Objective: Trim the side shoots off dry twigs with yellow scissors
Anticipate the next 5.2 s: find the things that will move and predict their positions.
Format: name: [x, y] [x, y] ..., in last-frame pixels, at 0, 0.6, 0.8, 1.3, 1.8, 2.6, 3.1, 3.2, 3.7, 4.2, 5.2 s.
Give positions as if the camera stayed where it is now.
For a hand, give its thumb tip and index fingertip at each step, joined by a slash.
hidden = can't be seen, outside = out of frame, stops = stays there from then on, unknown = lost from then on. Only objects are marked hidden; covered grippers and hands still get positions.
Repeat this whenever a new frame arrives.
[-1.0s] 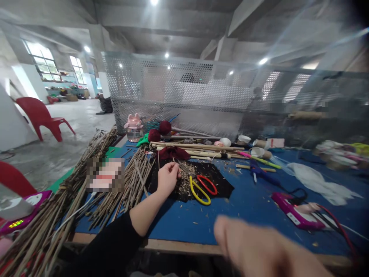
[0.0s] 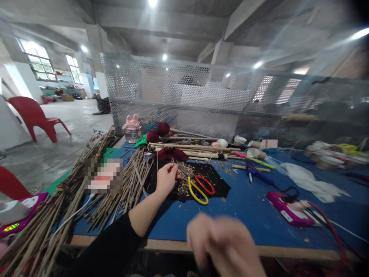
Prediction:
yellow and red scissors: [195, 184] [192, 179] [194, 168] [197, 165] [190, 166] [189, 171] stops
short dry twig: [174, 162] [173, 163] [176, 164] [180, 153] [182, 161] [185, 169] [186, 169] [185, 170] stops
left hand: [178, 165]/[179, 166] [178, 167]/[179, 165] [179, 167]/[181, 166] [182, 157]/[184, 156] [183, 162]/[186, 161] [188, 170]/[185, 169] [189, 170]/[186, 170] [188, 171]/[186, 170] [185, 170]/[183, 168] [186, 170]/[186, 168] [184, 169]/[186, 169]

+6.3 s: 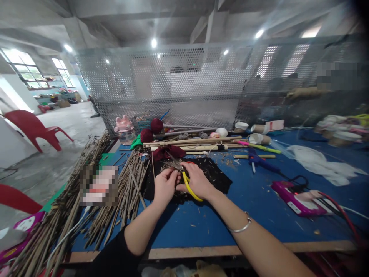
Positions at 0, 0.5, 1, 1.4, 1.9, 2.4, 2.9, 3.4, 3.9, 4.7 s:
yellow and red scissors: [184, 172] [191, 163] [190, 166] [184, 172] stops
right hand: [178, 186]/[180, 165] [182, 175]/[190, 156] [181, 176]/[187, 160] [177, 187]/[179, 166] [176, 183]/[177, 170] [177, 183]/[179, 167] [177, 182]/[178, 171] [177, 183]/[179, 168] stops

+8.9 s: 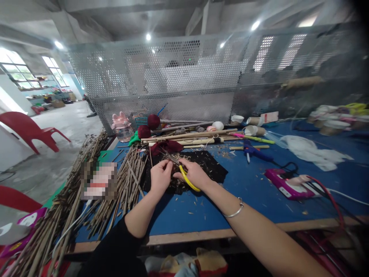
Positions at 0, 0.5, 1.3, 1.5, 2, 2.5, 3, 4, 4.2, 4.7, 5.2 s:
yellow and red scissors: [181, 167] [182, 164] [180, 167] [181, 165] [181, 167] [184, 166] [200, 156] [195, 155] [195, 156] [190, 159] [193, 159]
thin dry twig: [151, 160] [151, 160] [151, 160] [151, 160] [151, 160] [151, 160] [151, 160] [156, 157] [164, 153] [164, 161] [185, 191]
left hand: [172, 162]/[175, 164] [171, 160]/[173, 161] [171, 161]/[173, 164] [169, 161]/[171, 161] [168, 163]/[173, 163] [169, 163]/[170, 165] [200, 214]/[193, 196] [160, 163]/[159, 158] [171, 159]/[169, 158] [177, 167]/[170, 164] [190, 181]/[187, 179]
right hand: [175, 175]/[175, 163] [176, 175]/[177, 161] [174, 175]/[175, 165] [175, 174]/[176, 162] [175, 178]/[175, 162] [179, 174]/[180, 162] [192, 157]/[196, 150] [190, 159]/[193, 152] [190, 159]/[193, 154] [184, 162]/[185, 156] [183, 164]/[184, 157]

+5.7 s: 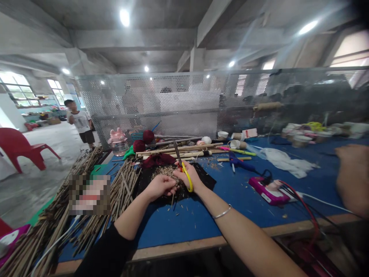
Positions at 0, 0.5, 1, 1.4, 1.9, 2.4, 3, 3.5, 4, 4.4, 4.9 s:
yellow and red scissors: [183, 167] [183, 166] [184, 166] [182, 168] [186, 165] [190, 163] [182, 167] [184, 165] [177, 172] stops
thin dry twig: [174, 195] [173, 195] [176, 192] [175, 197] [173, 196] [168, 190] [169, 202] [173, 197] [170, 191] stops
left hand: [179, 181]/[176, 187] [177, 185]/[172, 194] [166, 173]/[163, 183] [180, 185]/[179, 180] [179, 184]/[178, 184] [167, 178]/[170, 174] [179, 183]/[178, 188] [178, 183]/[179, 186] [172, 175]/[172, 173] [173, 178]/[175, 175] [174, 178]/[175, 176]
right hand: [174, 173]/[176, 166] [174, 172]/[177, 166] [175, 171]/[176, 164] [173, 173]/[175, 163] [178, 169]/[180, 162] [180, 166]/[183, 160] [174, 173]/[177, 161] [177, 171]/[179, 161] [170, 179]/[173, 167] [169, 181]/[171, 167] [170, 180]/[171, 170]

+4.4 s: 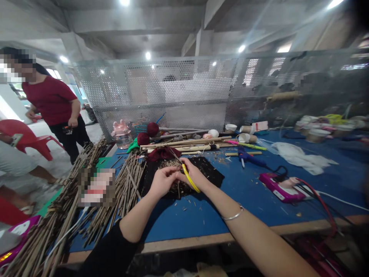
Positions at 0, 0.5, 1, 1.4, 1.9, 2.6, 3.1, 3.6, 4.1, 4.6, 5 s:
thin dry twig: [179, 187] [178, 187] [176, 186] [176, 185] [177, 186] [176, 184] [176, 184] [175, 182] [175, 179] [176, 177] [175, 175]
left hand: [180, 173]/[181, 170] [181, 173]/[181, 170] [178, 172]/[178, 170] [177, 172]/[179, 169] stops

